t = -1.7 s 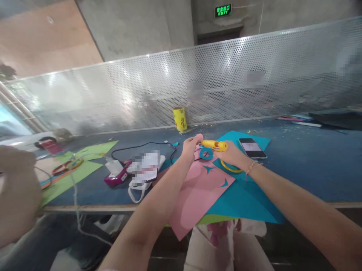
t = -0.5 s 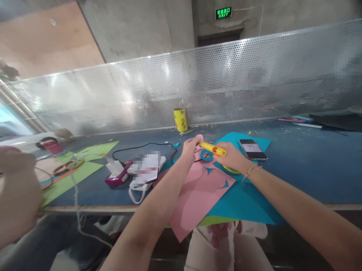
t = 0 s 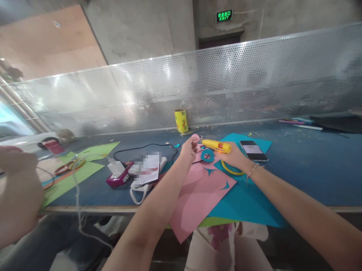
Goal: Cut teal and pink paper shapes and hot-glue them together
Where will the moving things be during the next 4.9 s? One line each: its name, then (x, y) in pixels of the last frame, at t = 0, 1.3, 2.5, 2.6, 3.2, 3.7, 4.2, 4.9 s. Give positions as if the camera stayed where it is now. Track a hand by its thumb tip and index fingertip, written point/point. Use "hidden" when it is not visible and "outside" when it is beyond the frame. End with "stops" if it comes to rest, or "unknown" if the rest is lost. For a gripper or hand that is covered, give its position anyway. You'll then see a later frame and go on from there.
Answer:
teal paper ring: (208, 156) (208, 156) (209, 140) (208, 140) (209, 144) (210, 143) stops
small pink paper circle: (195, 139) (190, 137) (206, 141) (206, 140) (208, 144) (210, 143) stops
left hand: (197, 139)/(195, 140) (192, 138)/(190, 140) (205, 143)/(204, 143) (205, 143)/(204, 142) (211, 144)/(210, 145) (212, 145)/(210, 147) stops

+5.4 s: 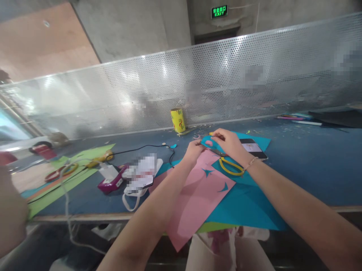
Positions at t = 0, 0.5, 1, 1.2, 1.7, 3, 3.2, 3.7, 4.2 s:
teal paper ring: (209, 143) (209, 143) (209, 142) (209, 141) (210, 140) (210, 140) (210, 140) (210, 138) (210, 135)
small pink paper circle: (209, 143) (209, 143) (209, 144) (209, 144) (209, 143) (209, 143) (209, 142) (209, 138) (210, 134)
left hand: (210, 147)/(209, 146) (210, 147)/(210, 145) (210, 146)/(210, 145) (209, 145)/(209, 145) (210, 146)/(210, 145) (210, 146)/(209, 145) (209, 145)/(209, 144) (209, 140)/(208, 138) (206, 136)/(202, 139)
right hand: (212, 138)/(212, 140) (212, 138)/(211, 139) (212, 138)/(211, 140) (212, 138)/(210, 138) (212, 138)/(210, 138) (212, 139)/(210, 138) (213, 139)/(211, 136) (213, 136)/(214, 132) (216, 133)/(218, 132)

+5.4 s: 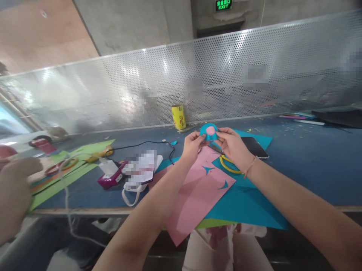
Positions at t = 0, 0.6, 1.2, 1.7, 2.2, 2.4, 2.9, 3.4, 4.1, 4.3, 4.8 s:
teal paper ring: (209, 132) (209, 133) (209, 135) (210, 137) (210, 137) (210, 136) (211, 137) stops
small pink paper circle: (210, 131) (209, 132) (208, 134) (210, 137) (210, 137) (210, 136) (211, 136) (211, 136) (214, 140) stops
left hand: (208, 134)/(202, 139) (207, 133)/(205, 136) (206, 135)/(203, 137) (207, 137)/(206, 140) (207, 137)/(206, 140) (207, 137)/(206, 139) (208, 137)/(206, 139) (207, 137)/(206, 139) (210, 141)/(208, 142) stops
right hand: (216, 133)/(222, 130) (214, 133)/(219, 132) (236, 134)/(239, 133) (215, 135)/(218, 136) (215, 136)/(217, 134) (215, 135)/(217, 135) (214, 134)/(215, 137) (215, 134)/(217, 139) stops

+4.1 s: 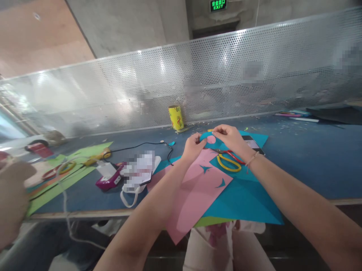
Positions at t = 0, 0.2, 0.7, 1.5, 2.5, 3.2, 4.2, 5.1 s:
teal paper ring: (210, 139) (210, 139) (209, 139) (209, 139) (208, 141) (213, 142) (218, 144) (224, 154)
small pink paper circle: (211, 139) (211, 139) (210, 140) (209, 142) (207, 142) (204, 143) (191, 144) hidden
left hand: (207, 140)/(205, 142) (207, 140)/(205, 142) (207, 140)/(206, 141) (208, 138)/(206, 143) (203, 137)/(207, 140) (205, 140)/(205, 142) (189, 139)/(190, 144) (189, 146)/(191, 147)
right hand: (213, 133)/(213, 135) (214, 132)/(213, 135) (214, 135)/(213, 137) (211, 136)/(210, 137) (212, 135)/(213, 136) (216, 141)/(217, 138) (219, 142)/(218, 143) (218, 146)/(216, 148)

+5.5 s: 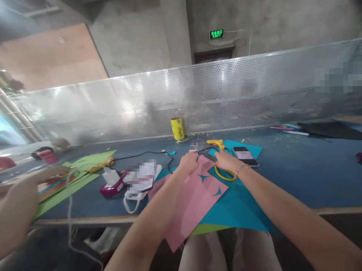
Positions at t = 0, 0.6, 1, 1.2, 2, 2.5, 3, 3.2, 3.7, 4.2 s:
teal paper ring: (222, 166) (223, 170) (217, 148) hidden hidden hidden hidden hidden hidden hidden
scissors with yellow and red handles: (223, 170) (223, 170) (223, 170) (223, 170) (222, 161) (213, 157) (218, 150) (221, 141) (230, 150) hidden
large pink paper sheet: (190, 199) (190, 199) (190, 199) (190, 199) (190, 199) (191, 198) (191, 194) (192, 187) (191, 190) (191, 186)
right hand: (218, 161)/(216, 159) (222, 162)/(213, 155) (221, 145)/(219, 144) (221, 150)/(220, 148) (220, 163)/(221, 161) (211, 157)/(211, 153) (211, 151)/(212, 145) (214, 143)/(216, 137) (217, 148)/(220, 145) unknown

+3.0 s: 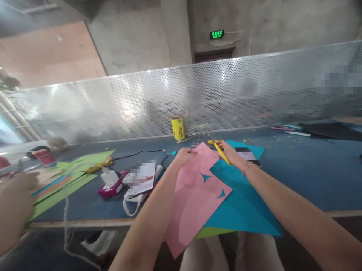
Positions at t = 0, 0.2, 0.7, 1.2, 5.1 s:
scissors with yellow and red handles: (221, 151) (225, 141) (233, 151) hidden (218, 164)
large pink paper sheet: (195, 196) (196, 189) (195, 191) (194, 187) (195, 191)
left hand: (197, 154)/(190, 158) (193, 146)/(188, 153) (192, 149)/(188, 155) (184, 148)/(185, 152) (187, 145)/(187, 145)
right hand: (213, 151)/(214, 146) (216, 143)/(219, 137) (220, 149)/(222, 146) unknown

